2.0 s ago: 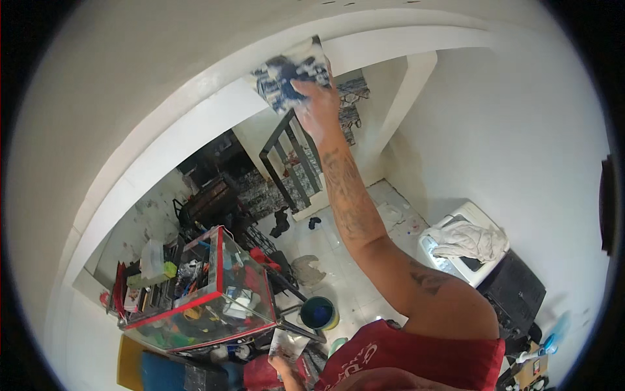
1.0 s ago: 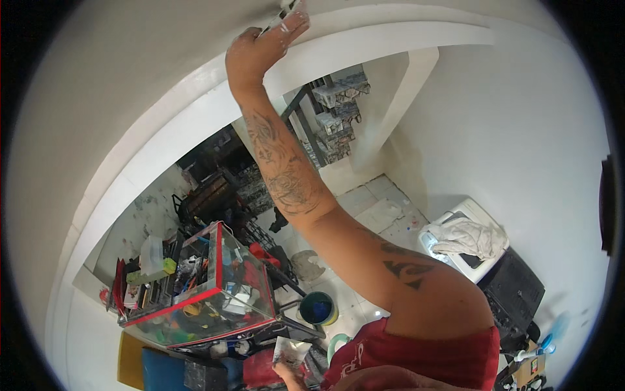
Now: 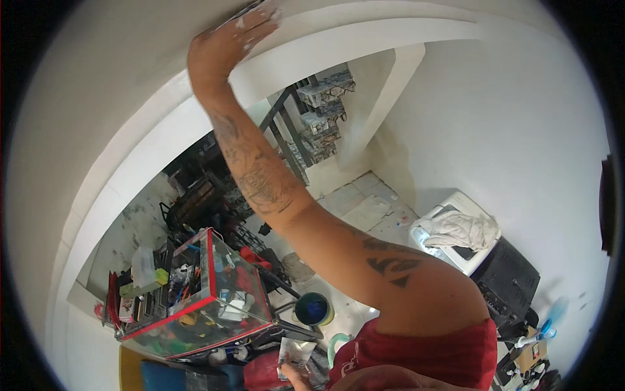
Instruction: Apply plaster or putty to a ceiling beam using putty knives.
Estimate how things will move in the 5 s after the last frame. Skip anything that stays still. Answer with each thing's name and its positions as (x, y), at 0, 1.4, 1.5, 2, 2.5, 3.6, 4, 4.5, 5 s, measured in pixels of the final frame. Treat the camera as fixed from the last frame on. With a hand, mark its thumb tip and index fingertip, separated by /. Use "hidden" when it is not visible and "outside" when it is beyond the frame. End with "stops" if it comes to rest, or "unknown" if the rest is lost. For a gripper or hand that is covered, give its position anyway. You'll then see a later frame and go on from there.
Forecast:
dark putty-smeared scraper blade: (240, 13) (186, 82) (182, 140) (276, 308) (297, 271) (279, 12) (219, 44) (257, 310) (293, 315)
silver metal scraper blade: (296, 356) (295, 358) (295, 349) (262, 328) (271, 335) (274, 349) (275, 342) (251, 338) (260, 342)
left hand: (288, 354)/(288, 349) (285, 359)/(286, 352) (283, 355)/(284, 348) (254, 333)/(253, 326) (261, 343)/(258, 334) (273, 357)/(267, 348) (274, 349)/(270, 337) (243, 344)/(242, 337) (252, 347)/(252, 341)
right hand: (222, 29)/(271, 7) (192, 109)/(195, 60) (199, 163)/(190, 118) (290, 312)/(264, 303) (308, 274)/(286, 262) (259, 28)/outside (204, 78)/(226, 26) (270, 317)/(248, 296) (303, 315)/(282, 315)

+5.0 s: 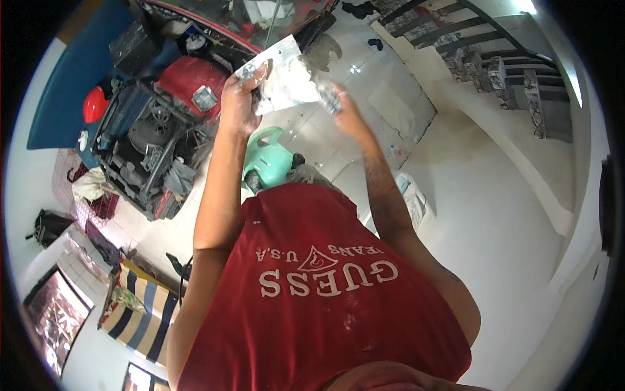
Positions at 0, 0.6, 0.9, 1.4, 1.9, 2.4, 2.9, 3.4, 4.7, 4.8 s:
dark putty-smeared scraper blade: (329, 98) (277, 116) (266, 156) (318, 117) (312, 116) (327, 146) hidden hidden hidden hidden
silver metal scraper blade: (279, 76) (261, 117) (246, 135) (281, 108) (269, 105) (264, 93) (271, 112) (294, 114) (287, 119) (298, 115)
left hand: (264, 69)/(272, 64) (252, 112)/(249, 111) (237, 132)/(239, 126) (267, 102)/(278, 96) (258, 101)/(261, 103) (249, 90)/(254, 98) (263, 104)/(269, 99) (288, 103)/(293, 100) (276, 107)/(286, 102) (288, 100)/(301, 92)
right hand: (333, 111)/(323, 83) (289, 122)/(272, 109) (274, 159)/(257, 146) (317, 131)/(315, 102) (326, 136)/(312, 106) (346, 164)/(338, 129) (586, 180)/(600, 194) unknown

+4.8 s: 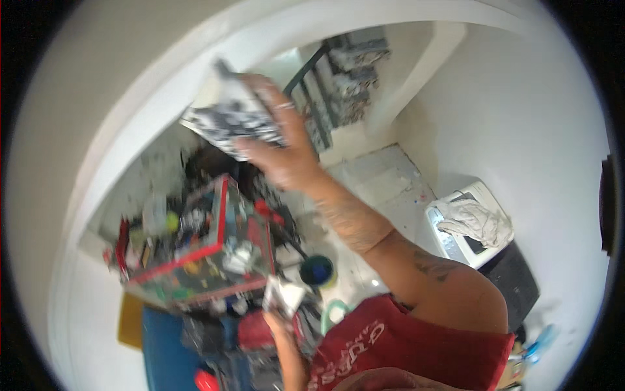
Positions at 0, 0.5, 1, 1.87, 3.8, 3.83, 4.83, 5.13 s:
dark putty-smeared scraper blade: (229, 114) (276, 260) (288, 168) outside (304, 222) (302, 227) outside outside
silver metal scraper blade: (283, 298) (262, 273) (261, 283) (273, 296) (276, 247) (276, 248) (283, 296) (283, 306)
left hand: (269, 299)/(273, 288) (250, 275)/(251, 268) (252, 285)/(253, 273) (265, 301)/(265, 288) (264, 254)/(267, 248) (264, 252)/(266, 246) (273, 299)/(274, 290) (275, 309)/(277, 298)
right hand: (240, 143)/(240, 82) (293, 261)/(267, 257) (301, 184)/(297, 148) outside (318, 232)/(309, 203) (316, 237)/(303, 212) outside outside

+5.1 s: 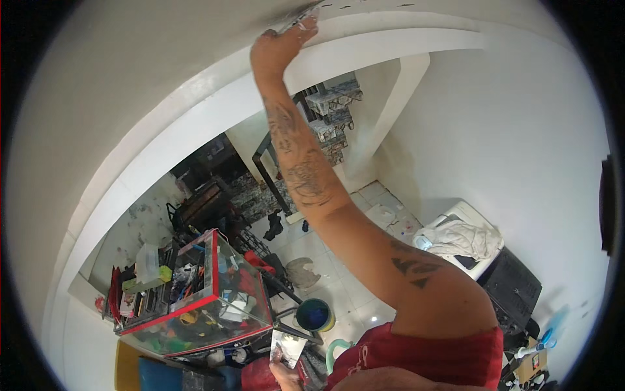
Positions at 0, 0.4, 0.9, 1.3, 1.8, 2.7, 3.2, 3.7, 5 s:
dark putty-smeared scraper blade: (298, 19) (231, 45) (311, 44) (270, 30) (249, 266) (277, 335) (293, 310) (284, 84) (247, 38)
silver metal scraper blade: (287, 349) (289, 345) (292, 353) (294, 343) (267, 330) (265, 343) (264, 349) (273, 348) (280, 356)
left hand: (279, 352)/(281, 342) (281, 351)/(282, 342) (282, 353)/(283, 344) (285, 347)/(287, 339) (259, 335)/(258, 327) (262, 342)/(265, 342) (257, 357)/(257, 352) (266, 350)/(268, 347) (274, 359)/(276, 356)
right hand: (276, 32)/(312, 15) (211, 73)/(248, 39) (293, 49)/(332, 32) (252, 43)/(292, 22) (265, 277)/(246, 244) (295, 332)/(275, 334) (305, 312)/(290, 299) (285, 102)/(284, 91) (237, 47)/(274, 25)

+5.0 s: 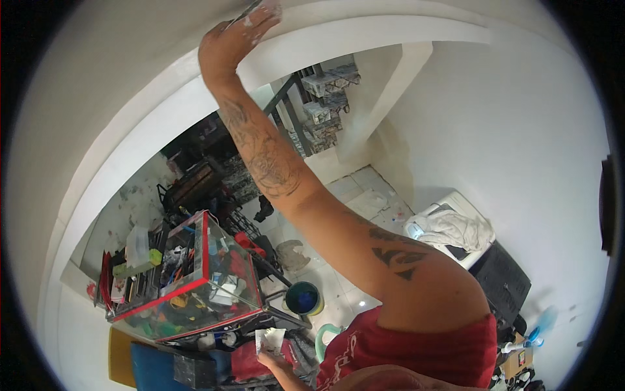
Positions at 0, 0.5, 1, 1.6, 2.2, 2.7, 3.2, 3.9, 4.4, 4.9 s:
dark putty-smeared scraper blade: (246, 13) (288, 12) (273, 36) (220, 34) (269, 3) (311, 1) (226, 44) (249, 44) (239, 21) hidden
right hand: (235, 22)/(276, 0) (260, 21)/(297, 7) (252, 45)/(289, 28) (217, 52)/(245, 19) (254, 14)/outside (291, 8)/outside (219, 57)/(260, 18) (231, 53)/(272, 27) (224, 36)/(269, 8) unknown

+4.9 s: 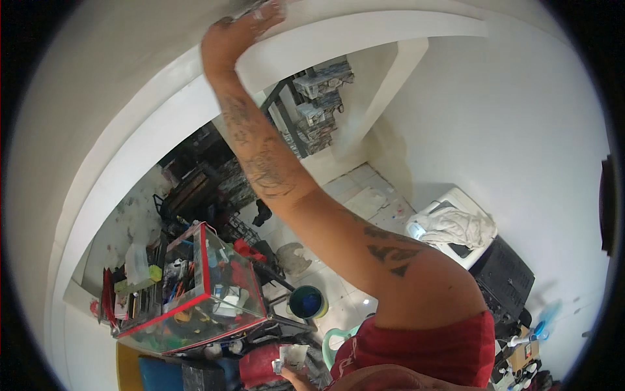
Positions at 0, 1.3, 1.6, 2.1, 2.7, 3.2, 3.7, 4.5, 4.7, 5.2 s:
dark putty-smeared scraper blade: hidden (243, 3) (245, 44) (213, 26) (272, 292) (291, 309) (296, 326) (320, 329) (291, 288) (293, 307)
silver metal scraper blade: hidden hidden hidden hidden (257, 327) (277, 324) (306, 347) (297, 340) (284, 328) (272, 326)

